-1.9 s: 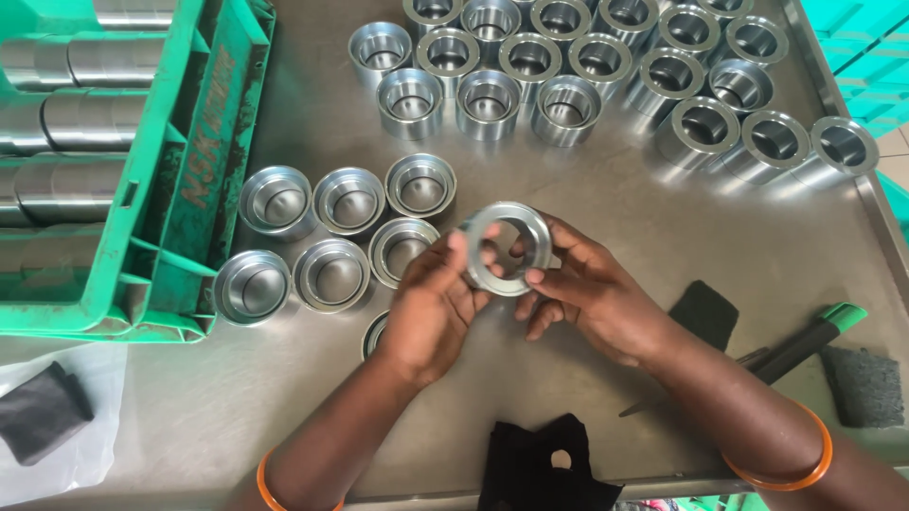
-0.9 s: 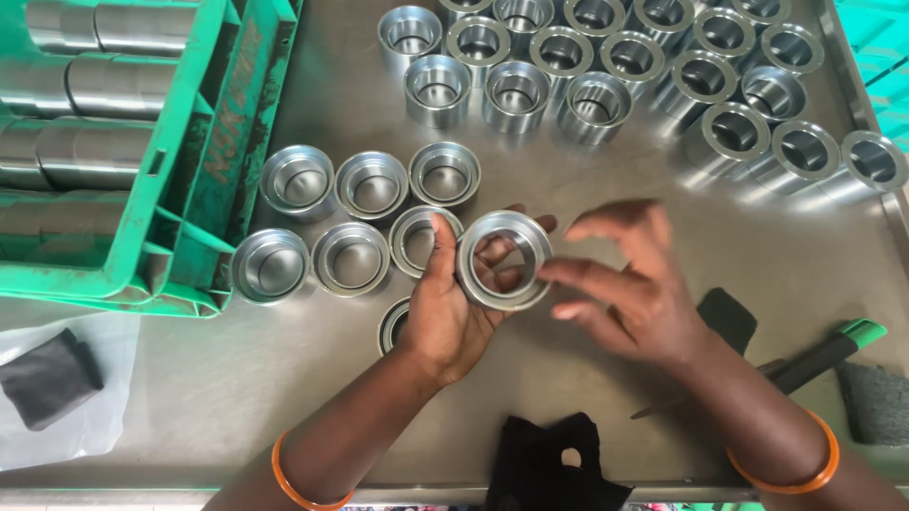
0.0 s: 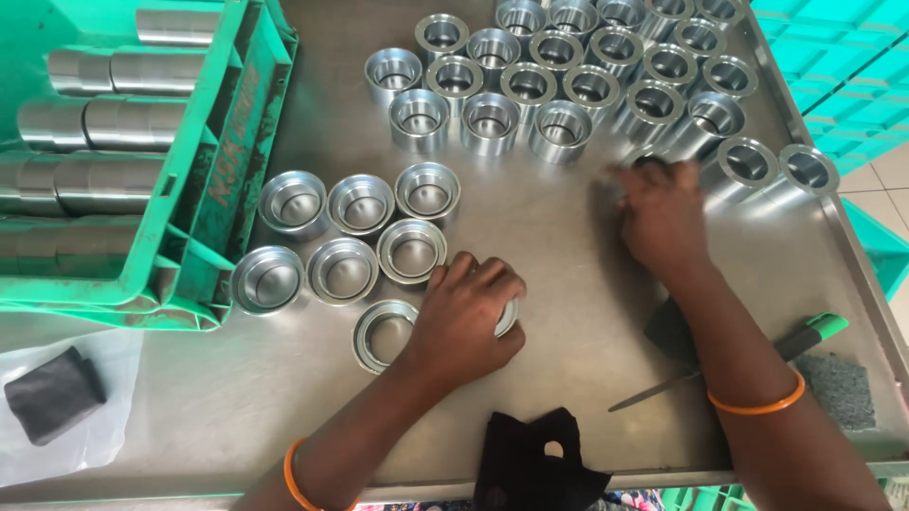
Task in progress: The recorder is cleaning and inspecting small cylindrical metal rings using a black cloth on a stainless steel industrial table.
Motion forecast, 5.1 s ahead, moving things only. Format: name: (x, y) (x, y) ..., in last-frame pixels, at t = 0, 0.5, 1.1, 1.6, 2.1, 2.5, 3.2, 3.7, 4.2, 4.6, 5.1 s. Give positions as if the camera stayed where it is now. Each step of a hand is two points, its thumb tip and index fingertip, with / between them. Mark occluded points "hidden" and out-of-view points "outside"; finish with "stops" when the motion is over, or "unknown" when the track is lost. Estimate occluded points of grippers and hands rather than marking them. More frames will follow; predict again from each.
shiny metal ring: (490, 308) (449, 302) stops
shiny metal ring: (649, 177) (555, 280) (560, 270) (563, 271) (561, 272) (565, 278) (541, 275) (557, 313) (569, 338) (553, 337) (576, 341)
dark green abrasive pad: (668, 329) (668, 329) (668, 329) (668, 329) (668, 329) (668, 329) (668, 329) (668, 329) (602, 307) hidden hidden
left hand: (514, 329)/(514, 301) (558, 322)/(549, 294) (563, 330)/(548, 290) (564, 331)/(551, 290) (557, 334)/(549, 293) (561, 343)/(553, 287) (556, 334)/(537, 272) (576, 365)/(560, 298) (572, 378)/(572, 313) (568, 366)/(573, 336) (579, 377)/(587, 330)
right hand: (625, 203)/(629, 160) (548, 261)/(534, 235) (541, 286)/(525, 272) (547, 273)/(545, 224) (541, 292)/(523, 259) (546, 292)/(528, 262) (534, 298)/(509, 283) (651, 245)/(660, 226) (605, 215)/(576, 198) (460, 306)/(435, 256) (491, 296)/(471, 263)

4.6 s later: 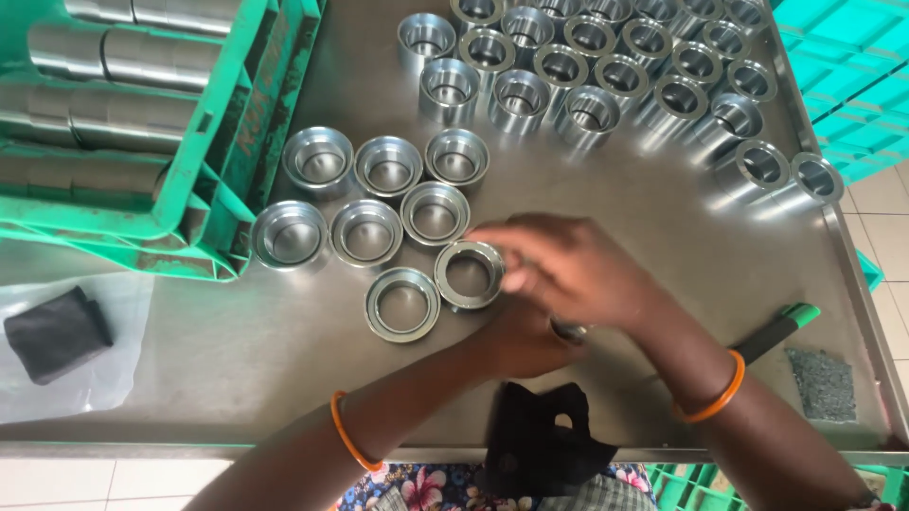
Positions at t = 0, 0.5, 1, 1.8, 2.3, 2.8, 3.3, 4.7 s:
shiny metal ring: (570, 325) (590, 331) (587, 331) (574, 347) (583, 343) (586, 335) (565, 256) (587, 270)
left hand: (581, 354)/(585, 328) (590, 366)/(599, 322) (580, 359)/(587, 307) (586, 367)/(594, 332) (581, 370)/(592, 333) (576, 371)/(591, 303) (589, 301)/(578, 255) (589, 317)/(585, 282)
right hand: (499, 280)/(473, 232) (526, 274)/(506, 243) (568, 241)/(527, 238) (513, 302)/(501, 267) (528, 314)/(508, 272) (582, 242)/(556, 235) (572, 284)/(549, 239) (585, 265)/(582, 217)

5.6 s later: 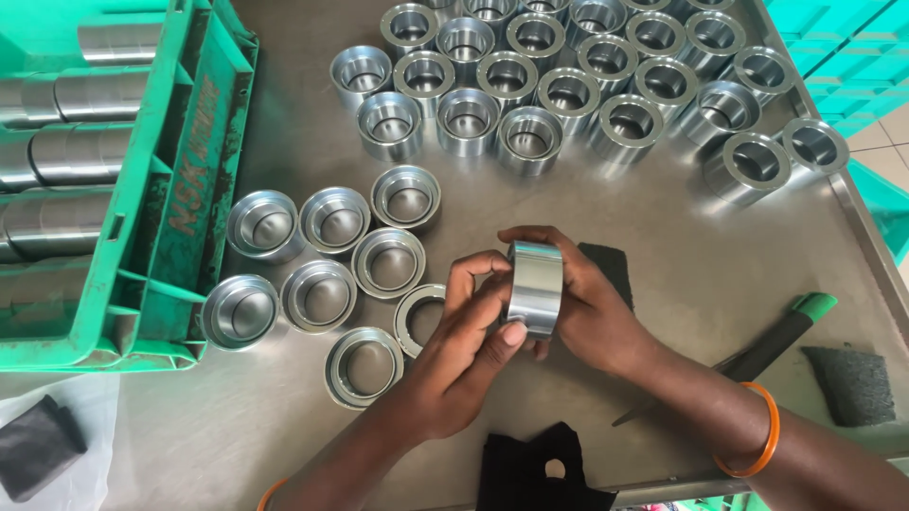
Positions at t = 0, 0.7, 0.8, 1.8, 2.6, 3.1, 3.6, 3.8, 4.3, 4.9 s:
shiny metal ring: (425, 319) (425, 319) (425, 319) (425, 319) hidden hidden (433, 313) (410, 330) outside hidden
shiny metal ring: (534, 290) (521, 293) (524, 291) (513, 283) (463, 323) (454, 327) (432, 300) (408, 315) outside hidden
shiny metal ring: (406, 197) (406, 197) (406, 197) (406, 197) (406, 197) (406, 197) (412, 228) (399, 238) (428, 246) outside
shiny metal ring: (388, 263) (388, 263) (388, 263) (388, 263) (388, 263) (388, 263) (388, 263) (388, 263) (432, 264) outside
left hand: (518, 326)/(541, 294) (542, 350)/(534, 293) (543, 354)/(536, 307) (508, 319)/(518, 302) (428, 265)/(469, 239) (498, 354)/(491, 276) (468, 322)/(464, 278) (463, 347)/(450, 304) outside outside
right hand: (522, 297)/(502, 239) (507, 295)/(492, 264) (519, 299)/(500, 280) (533, 263)/(514, 225) (463, 419)/(439, 338) (451, 257)/(429, 212) (430, 264)/(432, 238) (427, 282)/(412, 258) (431, 283)/(446, 257) outside

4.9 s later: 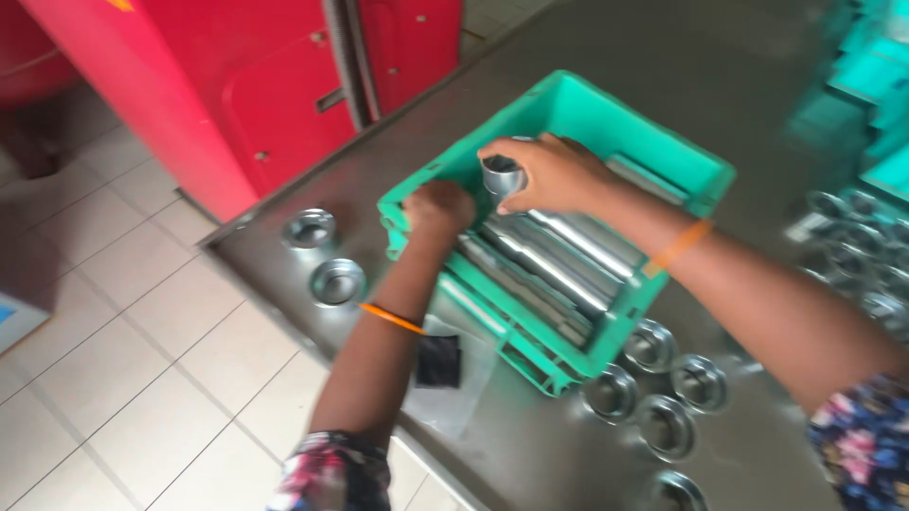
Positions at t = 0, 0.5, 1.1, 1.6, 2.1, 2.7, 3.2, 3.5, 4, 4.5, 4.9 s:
shiny metal ring: (649, 345) (649, 345) (649, 345) (649, 345) (649, 345) (649, 345) (649, 345) (649, 345) (643, 356) (713, 273) (580, 156)
shiny metal ring: (697, 383) (697, 383) (697, 383) (697, 383) (701, 388) (739, 353) (553, 157) hidden hidden hidden hidden
shiny metal ring: (504, 166) (496, 206) hidden hidden hidden hidden hidden hidden hidden hidden hidden
shiny metal ring: (609, 393) (609, 393) (601, 388) (659, 418) (694, 426) (510, 177) hidden hidden hidden hidden hidden
shiny metal ring: (665, 427) (665, 427) (665, 427) (665, 427) (691, 461) (504, 195) hidden hidden hidden hidden hidden
shiny metal ring: (504, 183) (494, 218) hidden hidden hidden hidden hidden hidden hidden hidden hidden
shiny metal ring: (676, 495) (676, 495) (671, 506) (696, 373) (696, 377) (767, 332) (546, 142) hidden hidden hidden hidden
left hand: (456, 197)/(451, 202) (465, 168)/(452, 172) (598, 430)/(603, 404) (678, 465)/(670, 444) (721, 464)/(691, 448) (533, 192)/(513, 158) (534, 183)/(515, 158) (513, 163)/(512, 156) (507, 156)/(509, 155) (559, 196)/(557, 152) (555, 205)/(552, 169)
right hand: (501, 212)/(483, 154) (495, 230)/(482, 202) outside (700, 413)/(703, 394) (681, 415)/(683, 390) (741, 385)/(745, 356) (546, 173)/(526, 137) (529, 174)/(514, 149) (639, 406)/(645, 369) (711, 296)/(721, 270) (574, 164)/(564, 162)

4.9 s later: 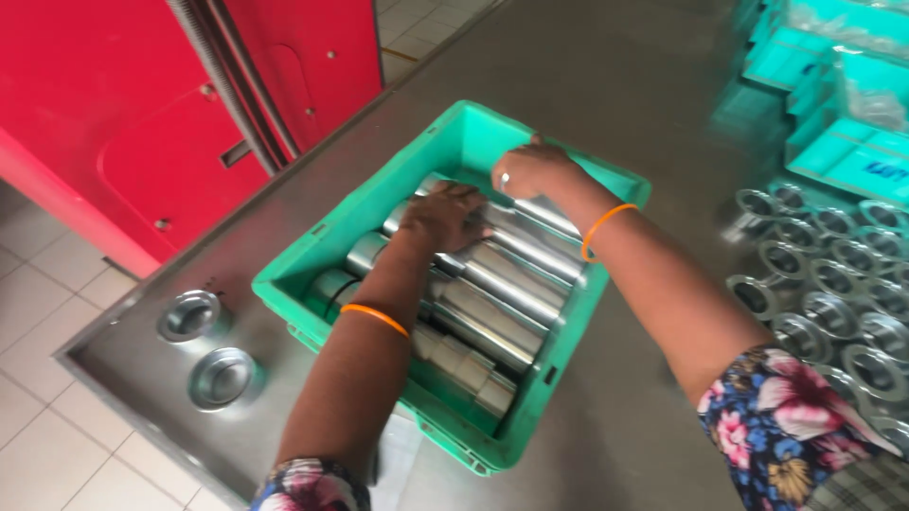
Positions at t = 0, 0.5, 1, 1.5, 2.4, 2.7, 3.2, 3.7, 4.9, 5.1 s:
shiny metal ring: (735, 366) (735, 366) (735, 366) (741, 389) outside outside outside outside outside outside
left hand: (490, 233)/(483, 195) (490, 228)/(488, 196) (759, 430)/(764, 388) (715, 429)/(724, 373) outside outside outside outside outside outside
right hand: (504, 186)/(495, 184) (760, 315)/(758, 324) outside outside outside outside outside outside outside outside

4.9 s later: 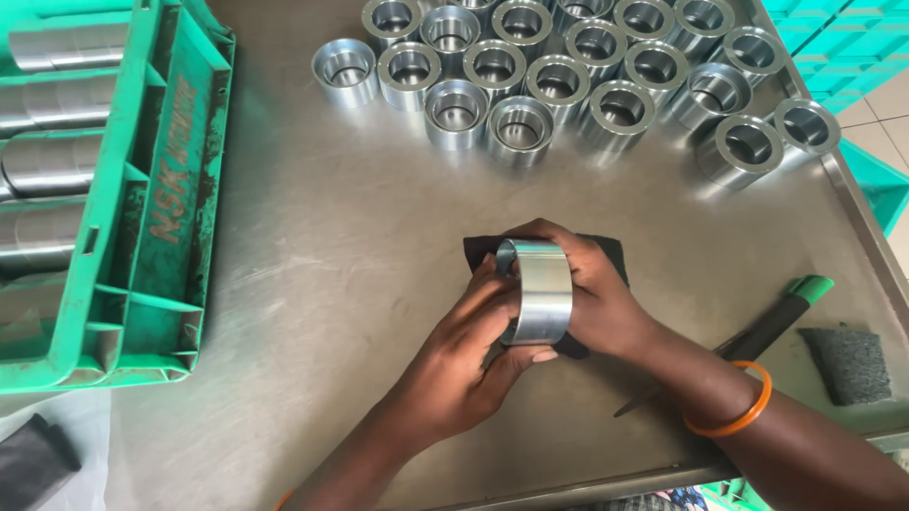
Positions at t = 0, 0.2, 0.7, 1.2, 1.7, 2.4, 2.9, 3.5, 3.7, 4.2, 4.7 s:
shiny metal ring: (535, 291) (522, 286) (541, 354) (519, 350) (521, 343) (524, 334) (526, 330) (529, 325) (520, 300) (509, 275) (454, 257)
black cloth with a hole: (547, 290) (542, 363) (508, 385) stops
dark green abrasive pad: (605, 261) (605, 261) (563, 237) hidden hidden hidden hidden (515, 231) (559, 192) (609, 268) (569, 266)
left hand: (550, 357)/(546, 309) (543, 348)/(533, 292) (557, 398)/(545, 348) (529, 382)/(543, 352) (534, 369)/(541, 334) (537, 367)/(547, 324) (537, 357)/(542, 324) (544, 369)/(552, 350) (542, 368)/(537, 310) (522, 336)/(518, 291) (491, 302)/(470, 270)
right hand: (519, 287)/(500, 258) (524, 291)/(504, 274) (528, 235)/(553, 219) (439, 312)/(421, 301) (422, 383)/(427, 337) (448, 275)/(442, 277) (418, 368)/(420, 310) (472, 243)/(474, 243) (530, 215)/(529, 192) (508, 284)/(490, 272) (550, 270)/(558, 230)

